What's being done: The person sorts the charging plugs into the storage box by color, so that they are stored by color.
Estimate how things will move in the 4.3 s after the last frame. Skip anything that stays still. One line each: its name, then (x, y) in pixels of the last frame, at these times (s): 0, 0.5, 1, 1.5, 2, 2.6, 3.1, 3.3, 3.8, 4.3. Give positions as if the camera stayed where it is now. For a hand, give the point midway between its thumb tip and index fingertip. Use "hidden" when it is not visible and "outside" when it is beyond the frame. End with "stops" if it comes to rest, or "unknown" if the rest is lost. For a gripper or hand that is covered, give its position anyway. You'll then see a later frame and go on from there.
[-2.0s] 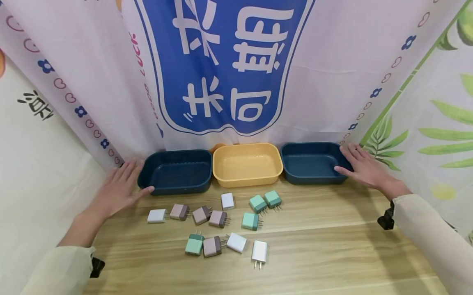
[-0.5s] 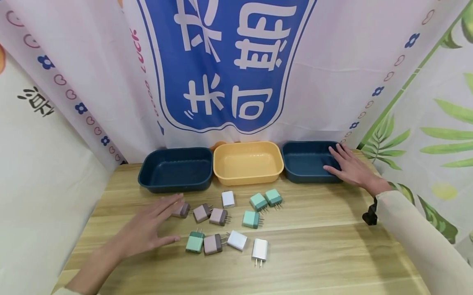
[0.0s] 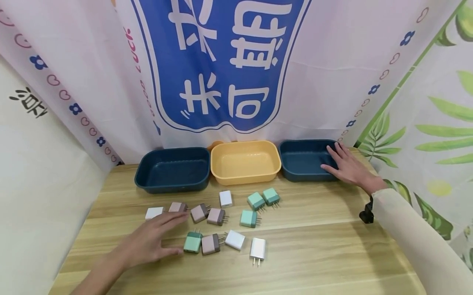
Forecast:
mint green charging plug: (193, 243) (193, 243) (193, 243) (193, 241) (193, 235) (200, 222) (212, 209) (214, 204) (225, 190) (240, 177)
left hand: (180, 234) (189, 242) (190, 241) (189, 240) (188, 234) (194, 221) (206, 209) (209, 204) (220, 191) (234, 179)

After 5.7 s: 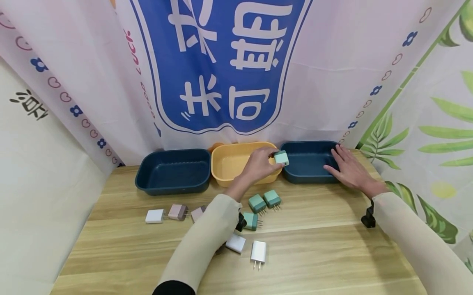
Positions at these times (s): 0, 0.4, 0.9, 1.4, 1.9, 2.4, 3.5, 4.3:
mint green charging plug: (281, 158) (288, 156) (291, 154) (293, 155) (294, 156) (299, 171) stops
left hand: (275, 159) (281, 156) (285, 154) (287, 155) (287, 155) (287, 153) (275, 156) (256, 173)

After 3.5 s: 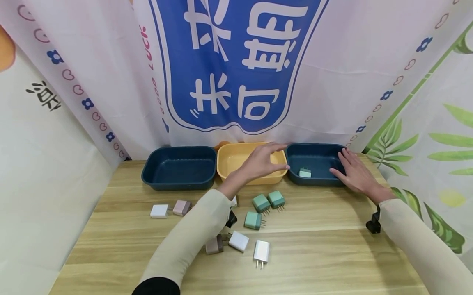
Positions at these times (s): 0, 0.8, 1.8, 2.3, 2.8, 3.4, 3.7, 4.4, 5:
mint green charging plug: (253, 220) (253, 220) (253, 220) (253, 220) (253, 220) (253, 220) (253, 221) (255, 217) (260, 202)
left hand: (282, 157) (263, 173) (247, 207) (248, 218) (249, 220) (250, 221) (250, 221) (250, 218) (256, 202)

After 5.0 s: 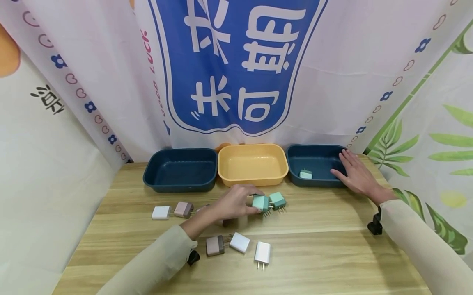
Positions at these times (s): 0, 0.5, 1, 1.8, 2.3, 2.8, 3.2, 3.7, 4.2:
mint green charging plug: (260, 203) (271, 192) (279, 184) (292, 170) (295, 164) (298, 162) (300, 161) (300, 165) (300, 166)
left hand: (257, 204) (267, 192) (275, 184) (287, 171) (291, 164) (293, 161) stops

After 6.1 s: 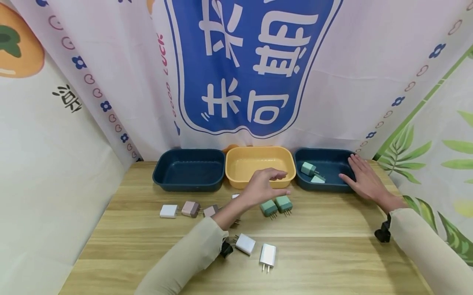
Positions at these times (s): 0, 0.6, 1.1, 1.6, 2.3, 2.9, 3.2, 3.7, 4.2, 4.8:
mint green charging plug: (268, 208) (268, 208) (268, 208) (268, 208) (269, 206) (269, 206) (269, 206) (268, 205) (273, 198) (282, 189)
left hand: (283, 183) (269, 190) (264, 199) (264, 203) (264, 206) (263, 210) (263, 209) (263, 206) (267, 198) (275, 189)

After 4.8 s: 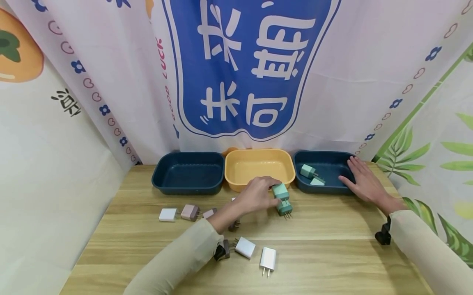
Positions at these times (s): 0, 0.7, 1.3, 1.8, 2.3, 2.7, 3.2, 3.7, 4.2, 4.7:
mint green charging plug: (281, 192) (296, 179) (301, 174) (305, 170) (307, 170) (302, 175) stops
left hand: (274, 192) (289, 179) (295, 173) (299, 171) (301, 171) (300, 170) (298, 170) (297, 177) (291, 187) (284, 195)

